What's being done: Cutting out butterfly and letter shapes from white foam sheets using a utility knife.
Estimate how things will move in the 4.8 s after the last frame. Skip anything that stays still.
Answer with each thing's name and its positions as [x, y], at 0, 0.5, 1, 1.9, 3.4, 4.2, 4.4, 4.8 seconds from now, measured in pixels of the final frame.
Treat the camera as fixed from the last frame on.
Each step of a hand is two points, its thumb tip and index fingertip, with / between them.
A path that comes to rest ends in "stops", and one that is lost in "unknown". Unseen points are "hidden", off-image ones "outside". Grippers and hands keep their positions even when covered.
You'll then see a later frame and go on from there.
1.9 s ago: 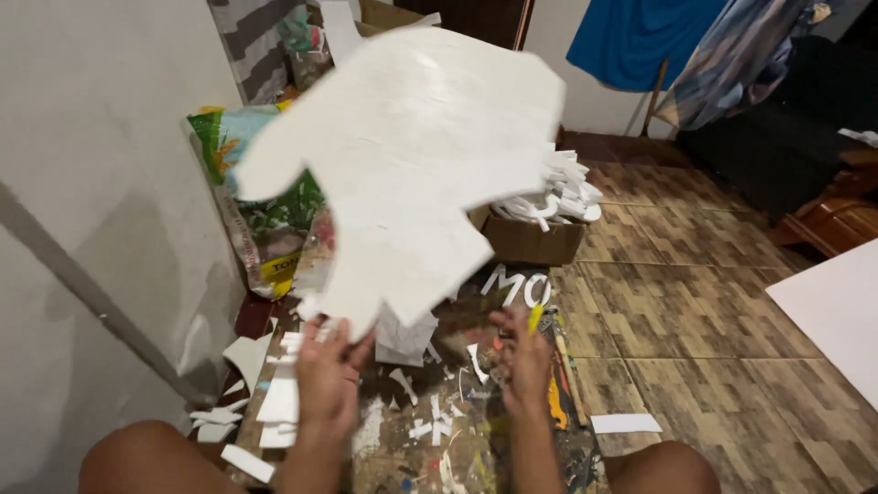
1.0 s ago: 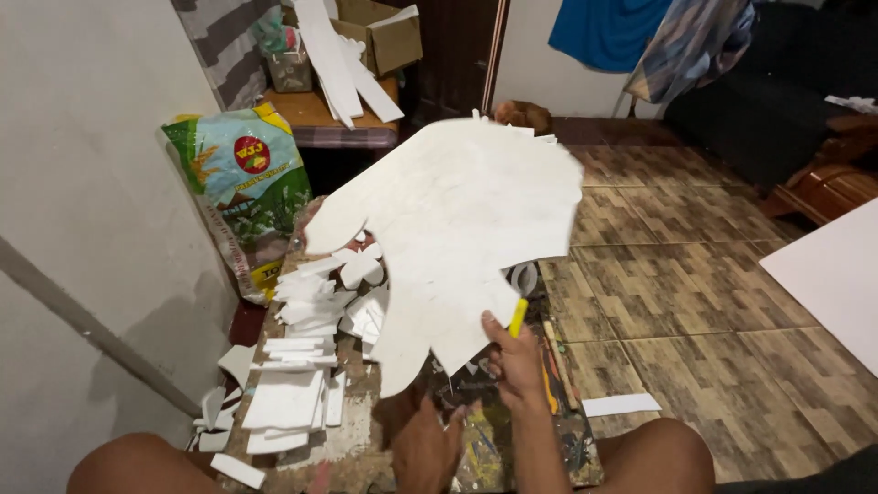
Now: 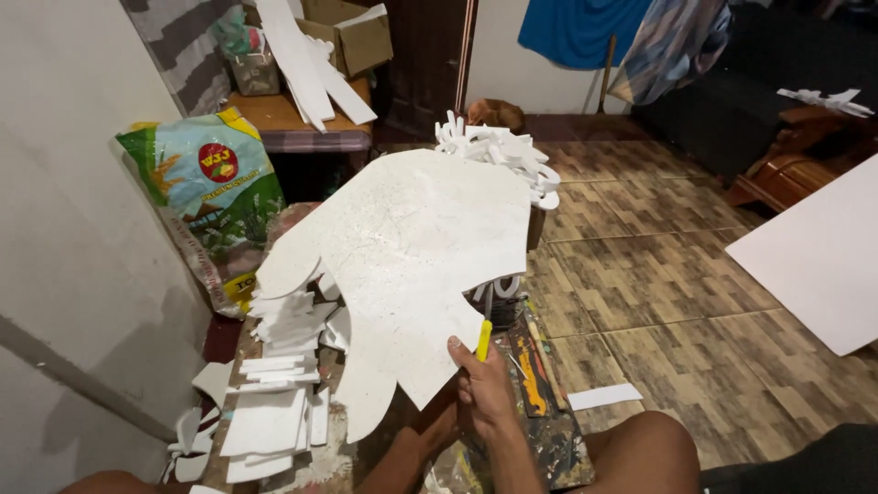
large irregular white foam sheet: [405, 268] [411, 251] [416, 261] [449, 280] [429, 333] [446, 379] [444, 384] [447, 392]
yellow utility knife: [484, 340] [503, 328] [505, 343] [538, 375] [530, 401] [496, 342] [492, 338] [492, 318]
left hand: [509, 387]/[510, 378] [435, 360]/[441, 368] [219, 300]/[143, 276] [423, 390]/[387, 371] [385, 372]/[384, 347] [413, 395]/[411, 371] [415, 374]/[410, 363] [426, 373]/[414, 358]
right hand: [450, 341]/[461, 341] [469, 328]/[469, 327] [467, 344]/[470, 347] [505, 374]/[517, 381] [503, 422]/[507, 419] [501, 361]/[492, 352] [495, 357]/[494, 344] [503, 337]/[493, 323]

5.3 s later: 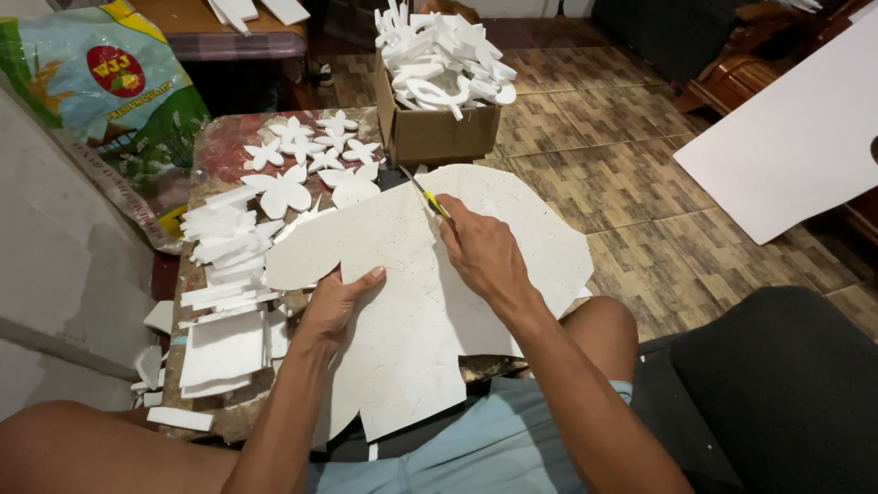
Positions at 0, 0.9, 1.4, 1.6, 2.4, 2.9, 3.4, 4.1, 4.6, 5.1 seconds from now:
large irregular white foam sheet: [412, 288] [413, 287] [412, 289] [414, 289] [417, 297] [394, 217] [322, 194] [271, 187] [330, 192] [348, 252]
yellow utility knife: [434, 203] [443, 225] [445, 260] [449, 270] [466, 328] [450, 266] [417, 284] [457, 324] [507, 226] [509, 215]
rounded fan-shaped white foam piece: hidden hidden hidden hidden hidden hidden [437, 151] [393, 158] stops
left hand: [386, 271]/[376, 266] [369, 277]/[359, 273] [372, 279]/[363, 282] [369, 276]/[360, 281] [392, 278]/[382, 257] [362, 192]/[358, 187] [302, 143]/[268, 167] [235, 128]/[233, 105] [259, 189]/[278, 168] [359, 199]/[339, 138]
right hand: [444, 222]/[437, 206] [458, 253]/[451, 229] [459, 285]/[454, 263] [464, 299]/[459, 275] [475, 363]/[474, 327] [456, 298]/[454, 268] [431, 316]/[422, 285] [485, 354]/[469, 338] [481, 227]/[488, 234] [476, 226]/[487, 225]

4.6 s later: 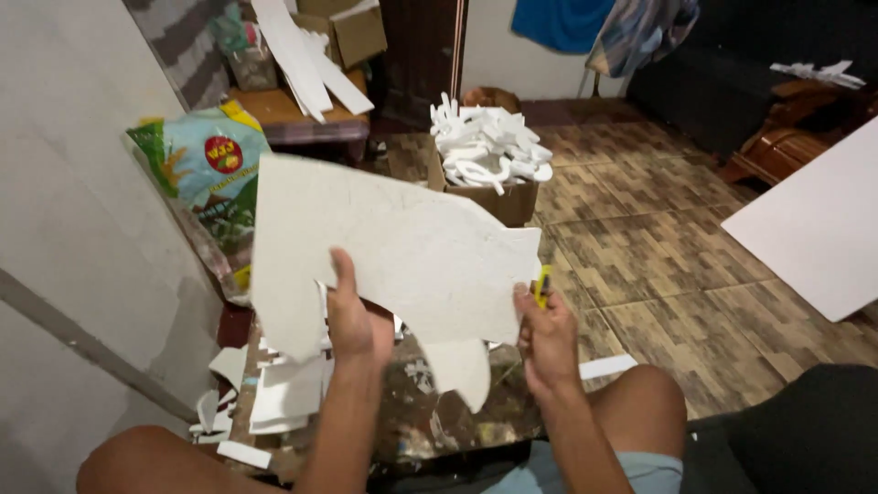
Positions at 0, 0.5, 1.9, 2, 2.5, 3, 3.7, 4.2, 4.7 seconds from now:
large irregular white foam sheet: [391, 254] [401, 306] [415, 320] [415, 321] [412, 321] [420, 325] [421, 308] [419, 284] [423, 320]
yellow utility knife: [542, 287] [544, 278] [447, 296] [448, 299] [451, 315] [466, 321] [475, 349] [487, 412] [520, 385]
left hand: [339, 250]/[352, 234] [415, 260]/[402, 211] [421, 284]/[416, 275] [422, 283]/[417, 275] [422, 283]/[418, 274] [430, 284]/[429, 277] [428, 269]/[417, 274] [402, 240]/[387, 229] [417, 283]/[419, 276]
right hand: [518, 287]/[525, 294] [514, 286]/[525, 286] [454, 331]/[458, 306] [453, 336]/[456, 305] [458, 353]/[457, 320] [481, 359]/[470, 322] [487, 394]/[484, 353] [508, 449]/[494, 413] [510, 309]/[515, 293]

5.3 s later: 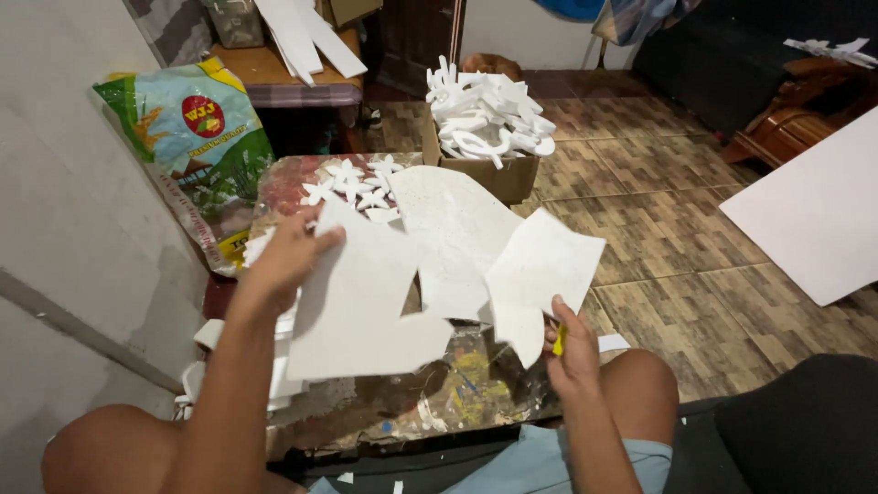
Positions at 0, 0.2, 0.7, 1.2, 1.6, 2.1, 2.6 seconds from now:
large irregular white foam sheet: [357, 305] [386, 323] [433, 395] [426, 408] [426, 408] [426, 408] [424, 398]
yellow utility knife: [558, 340] [552, 341] [518, 339] [504, 346] [555, 337] [539, 363] [532, 351]
squarish white foam piece: [543, 272] [526, 269] [510, 254] [499, 248] [550, 236] [490, 296] [480, 314]
small curved white foam offcut: hidden hidden hidden [459, 332] [415, 326] [59, 304] hidden
left hand: [334, 236]/[330, 221] [351, 262]/[346, 250] [413, 288]/[401, 279] [454, 313]/[451, 299] [424, 336]/[418, 314] [130, 274]/outside [404, 354]/[381, 339]
right hand: [557, 298]/[555, 304] [543, 297]/[542, 304] [514, 300]/[523, 292] [501, 299]/[522, 301] [552, 289]/[565, 287] [515, 324]/[521, 324] [504, 338]/[510, 340]

